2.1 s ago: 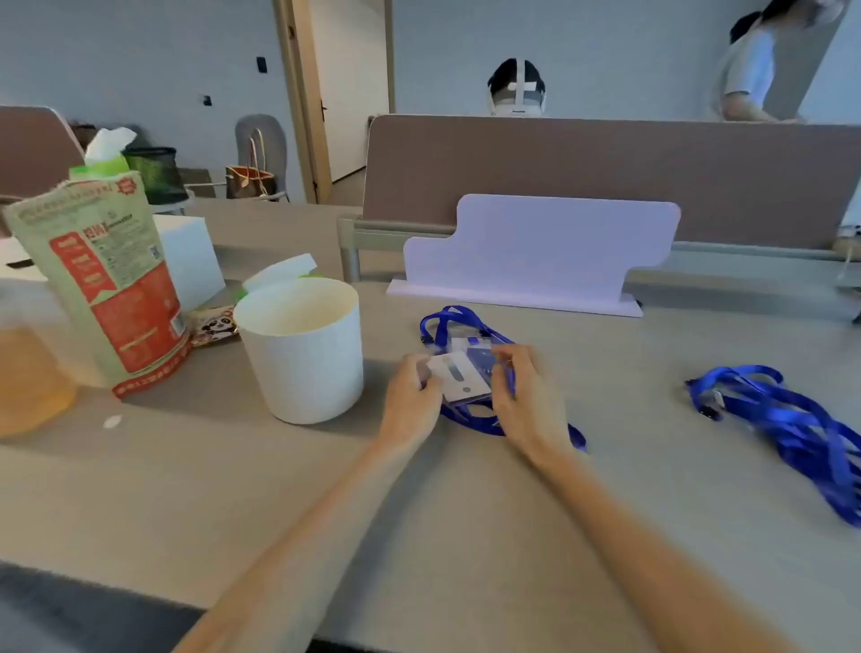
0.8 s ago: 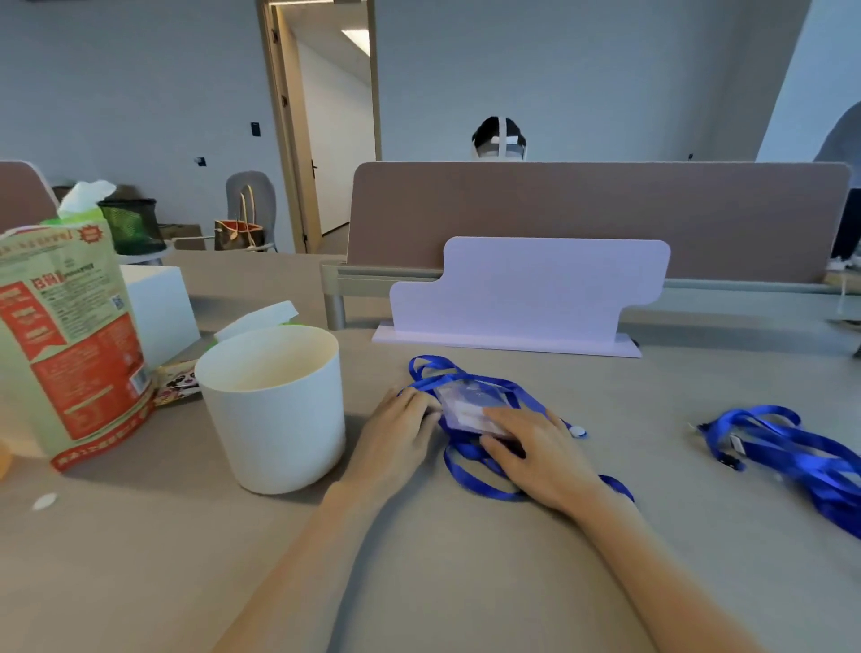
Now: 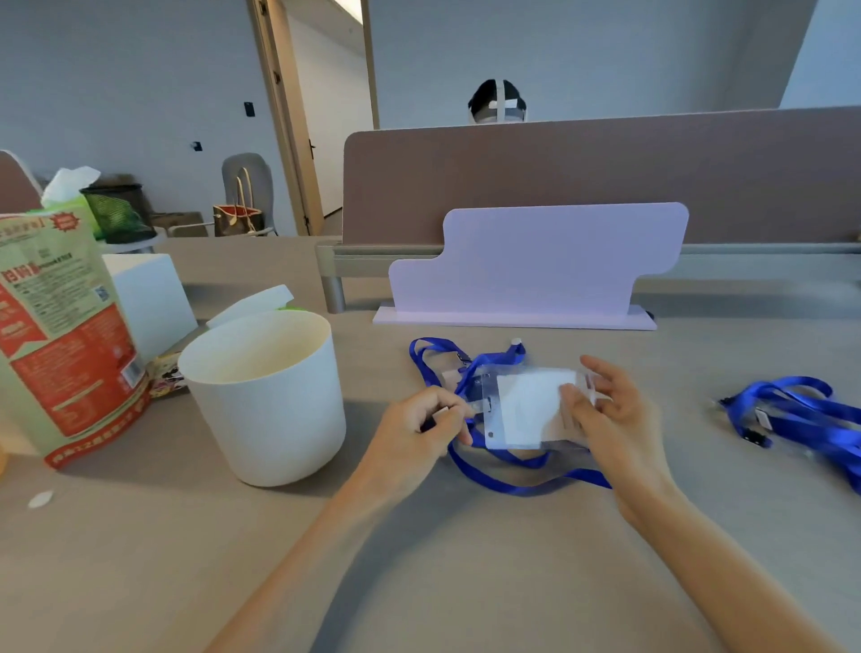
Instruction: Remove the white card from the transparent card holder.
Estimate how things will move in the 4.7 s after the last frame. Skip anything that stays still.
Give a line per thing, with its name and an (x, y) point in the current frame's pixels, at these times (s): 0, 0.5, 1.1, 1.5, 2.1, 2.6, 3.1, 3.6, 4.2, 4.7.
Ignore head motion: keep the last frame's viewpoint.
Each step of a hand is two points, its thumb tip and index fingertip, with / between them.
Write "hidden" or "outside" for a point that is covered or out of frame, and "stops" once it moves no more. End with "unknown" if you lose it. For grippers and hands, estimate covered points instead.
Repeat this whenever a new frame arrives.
transparent card holder with white card: (535, 408) (519, 414) (536, 411) (523, 420) (522, 427) (524, 429) (514, 438) (511, 450) (518, 446) (525, 450)
blue lanyard: (482, 442) (465, 432) (465, 440) (466, 446) (462, 453) (462, 452) (452, 450) (454, 440) stops
left hand: (458, 410)/(470, 424) (461, 419)/(466, 431) (476, 429)/(486, 446) (479, 432)/(492, 446) (486, 447)/(500, 458) (485, 450)/(492, 458) (478, 449)/(484, 459) (474, 442)/(491, 448) (497, 445)/(486, 460) (467, 405)/(464, 424)
right hand: (572, 383)/(585, 352) (518, 414)/(511, 399) (499, 433)/(493, 425) (496, 436)/(497, 436) (505, 447)/(505, 442) (504, 451)/(496, 437) (510, 446)/(502, 436) (499, 477)/(495, 403) (498, 463)/(500, 410) (516, 463)/(510, 412)

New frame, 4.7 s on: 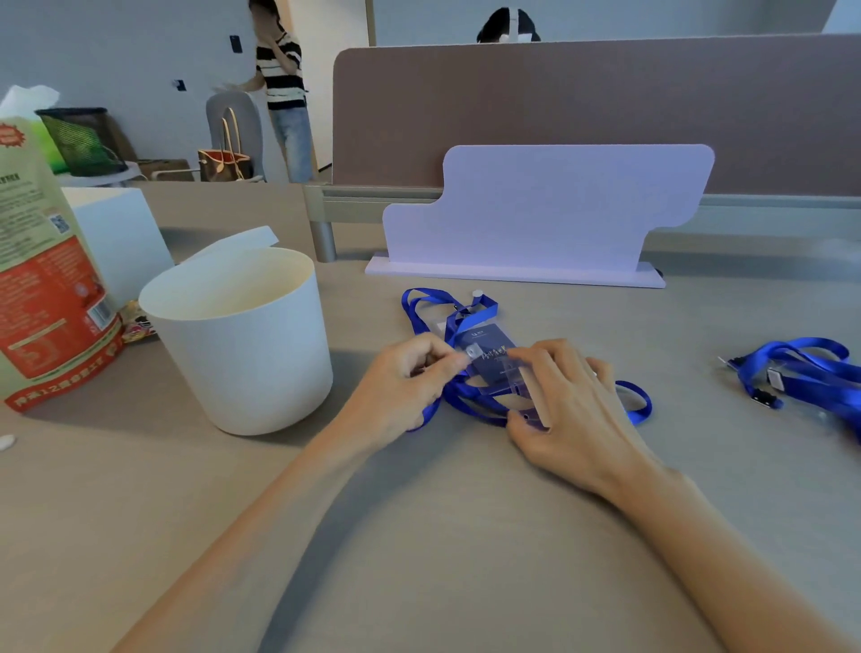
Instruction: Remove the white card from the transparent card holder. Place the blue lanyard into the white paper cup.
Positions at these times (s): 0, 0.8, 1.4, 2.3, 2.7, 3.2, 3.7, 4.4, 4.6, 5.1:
transparent card holder with white card: (529, 397) (571, 407) stops
blue lanyard: (451, 390) (463, 375) (486, 370) (449, 347) (294, 237) (202, 259) hidden hidden hidden hidden
blue lanyard: (791, 374) (791, 374) (791, 374) (791, 374) (791, 374) (791, 374) (791, 374) (791, 374) (847, 365) (807, 348)
left hand: (463, 354)/(459, 375) (477, 383)/(467, 393) (417, 341)/(412, 361) (422, 332)/(418, 290) (242, 244)/(239, 225) (173, 265)/(182, 254) (246, 240)/(283, 194) (686, 374)/(729, 355) (732, 396)/(734, 386) (745, 361)/(739, 375)
right hand: (513, 417)/(509, 364) (545, 339)/(529, 348) (597, 354)/(601, 326) (450, 378)/(459, 404) (355, 250)/(322, 226) (215, 286)/(206, 247) (332, 194)/(312, 169) (846, 367)/(819, 343) outside (859, 405)/(837, 379)

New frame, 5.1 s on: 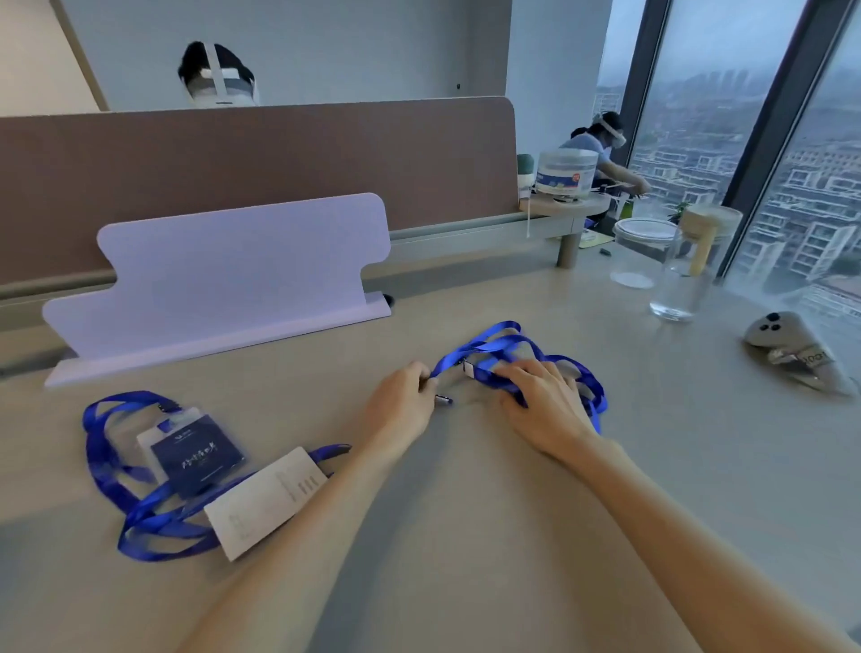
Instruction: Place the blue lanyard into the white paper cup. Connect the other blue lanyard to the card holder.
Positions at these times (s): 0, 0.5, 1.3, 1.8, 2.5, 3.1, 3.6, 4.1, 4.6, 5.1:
transparent card holder with white card: (265, 502) (265, 502) (265, 502) (265, 502) (265, 502) (265, 502) (265, 502) (265, 502) (265, 502) (246, 510)
blue lanyard: (464, 355) (454, 329) (310, 421) (135, 427) (122, 443) (139, 450) (86, 487) outside outside outside
left hand: (430, 378)/(430, 390) (415, 323)/(435, 339) (187, 391)/(210, 397) (20, 450)/(40, 427) (90, 478)/(89, 435) (111, 474)/(118, 447) outside (143, 489)/(178, 475) (173, 519)/(177, 533) (166, 504)/(179, 525)
right hand: (504, 389)/(493, 370) (472, 359)/(489, 316) (394, 342)/(372, 355) (228, 336)/(205, 331) (103, 546)/(117, 545) (142, 514)/(153, 528) (207, 460)/(205, 475) (203, 493)/(201, 502) (207, 501)/(205, 510) (221, 557)/(240, 458)

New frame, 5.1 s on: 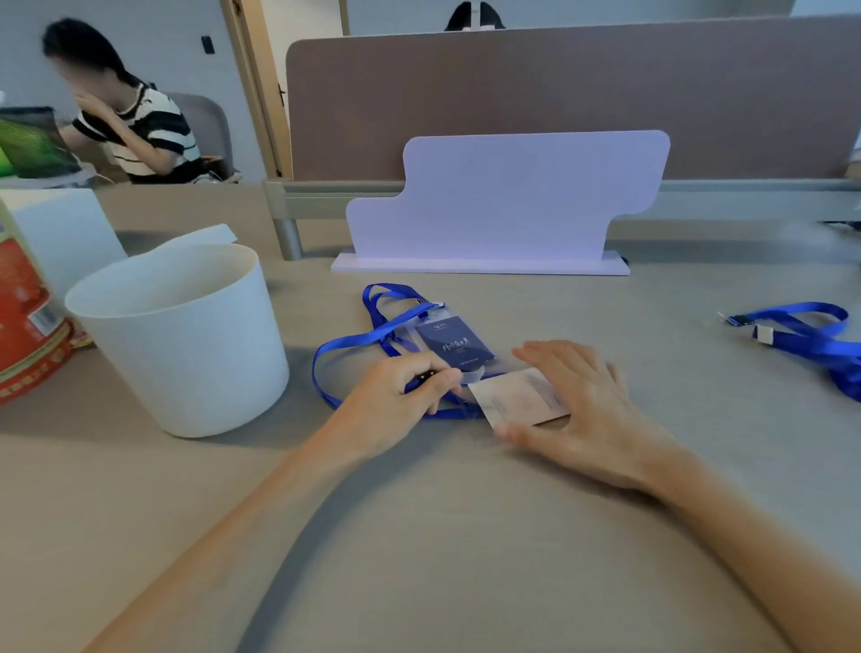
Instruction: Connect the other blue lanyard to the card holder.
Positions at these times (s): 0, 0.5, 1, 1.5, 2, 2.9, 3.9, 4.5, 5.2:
transparent card holder with white card: (518, 399) (487, 365) (506, 339) (539, 318) (505, 358) (529, 355) (531, 355) (525, 382) (518, 398)
blue lanyard: (343, 346) (342, 345) (340, 344) (347, 350) (321, 354) (345, 350) (341, 355) (340, 355) (350, 355)
left hand: (455, 369)/(462, 391) (423, 340)/(460, 351) (435, 360)/(451, 342) (462, 360)/(472, 366) (410, 327)/(424, 338) (453, 351)/(466, 374) (451, 355)/(465, 365) (458, 369)/(456, 386) (478, 400)/(485, 408)
right hand: (503, 428)/(509, 354) (563, 397)/(513, 370) (553, 351)/(553, 351) (539, 345)/(535, 321) (537, 347)/(544, 313) (568, 323)/(569, 322) (574, 320)/(582, 318) (565, 342)/(566, 312) (482, 406)/(482, 367)

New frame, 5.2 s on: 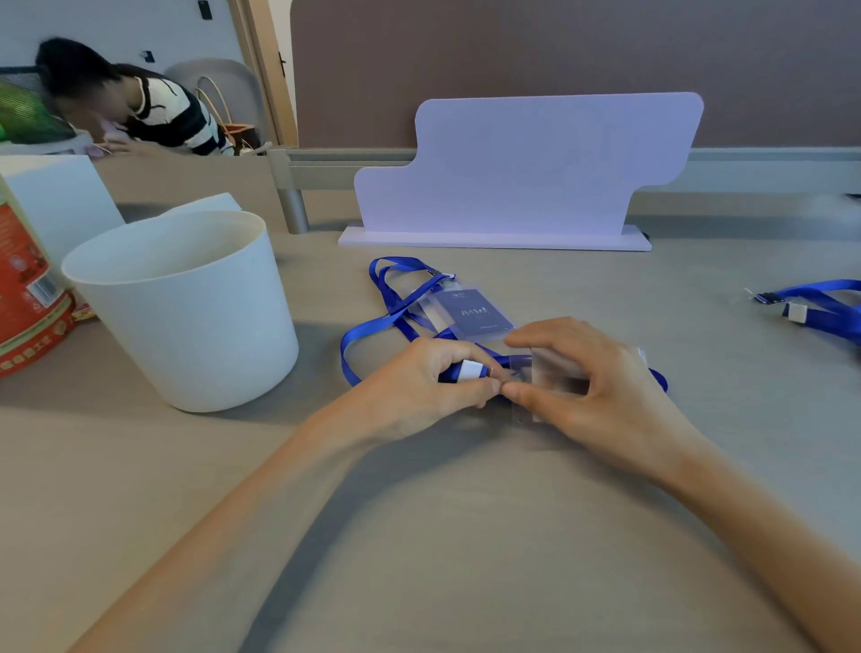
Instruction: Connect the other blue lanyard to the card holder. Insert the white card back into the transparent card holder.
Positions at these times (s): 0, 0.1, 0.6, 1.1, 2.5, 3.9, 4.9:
transparent card holder with white card: (554, 377) (557, 381) (558, 388) (549, 389) (535, 363) (767, 206) (695, 263)
blue lanyard: (366, 331) (365, 333) (367, 333) (367, 334) (364, 339) (629, 369) (721, 415)
left hand: (500, 380)/(508, 389) (501, 381)/(504, 391) (504, 373)/(505, 384) (497, 371)/(498, 376) (452, 315)/(467, 329) (719, 228)/(713, 250) (659, 288)/(668, 304)
right hand: (504, 387)/(505, 346) (507, 388)/(508, 358) (517, 382)/(515, 384) (512, 375)/(521, 375) (571, 376)/(565, 332) (754, 241)/(741, 255) (833, 354)/(812, 360)

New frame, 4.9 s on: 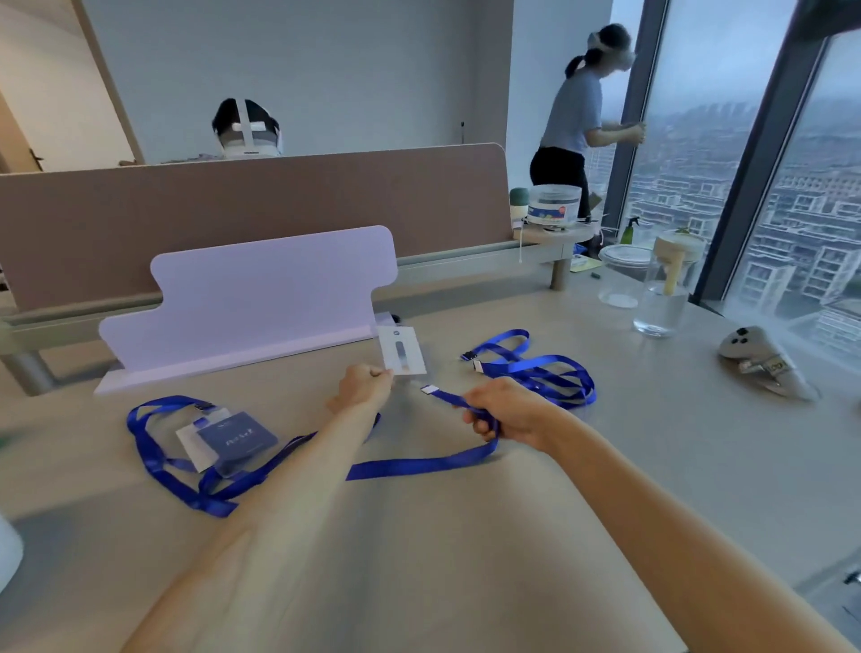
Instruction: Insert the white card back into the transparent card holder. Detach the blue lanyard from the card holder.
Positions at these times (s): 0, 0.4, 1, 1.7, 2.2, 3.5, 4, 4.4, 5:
blue lanyard: (430, 463) (429, 450) (510, 446) (539, 446) (589, 536) (359, 461) stops
card holder with dark blue card: (234, 438) (234, 438) (234, 438) (234, 438) (234, 438) (234, 438) (206, 452) (244, 441) (316, 440)
blue lanyard attached to dark blue badge: (157, 454) (157, 454) (157, 454) (157, 454) (157, 454) (157, 454) (157, 454) (157, 454) (197, 440)
left hand: (386, 373)/(393, 384) (391, 375)/(396, 378) (392, 373)/(405, 375) (491, 433)/(494, 443) (493, 452)/(497, 428) (215, 496)/(234, 474) (182, 487)/(174, 456) (169, 469)/(168, 465) (174, 463)/(165, 467)
right hand: (474, 402)/(463, 410) (460, 381)/(462, 398) (517, 421)/(514, 411) (542, 458)/(527, 469) (636, 533)/(614, 543) (253, 460)/(262, 433) (171, 450)/(241, 427) (223, 415)/(231, 407) (302, 408)/(295, 396)

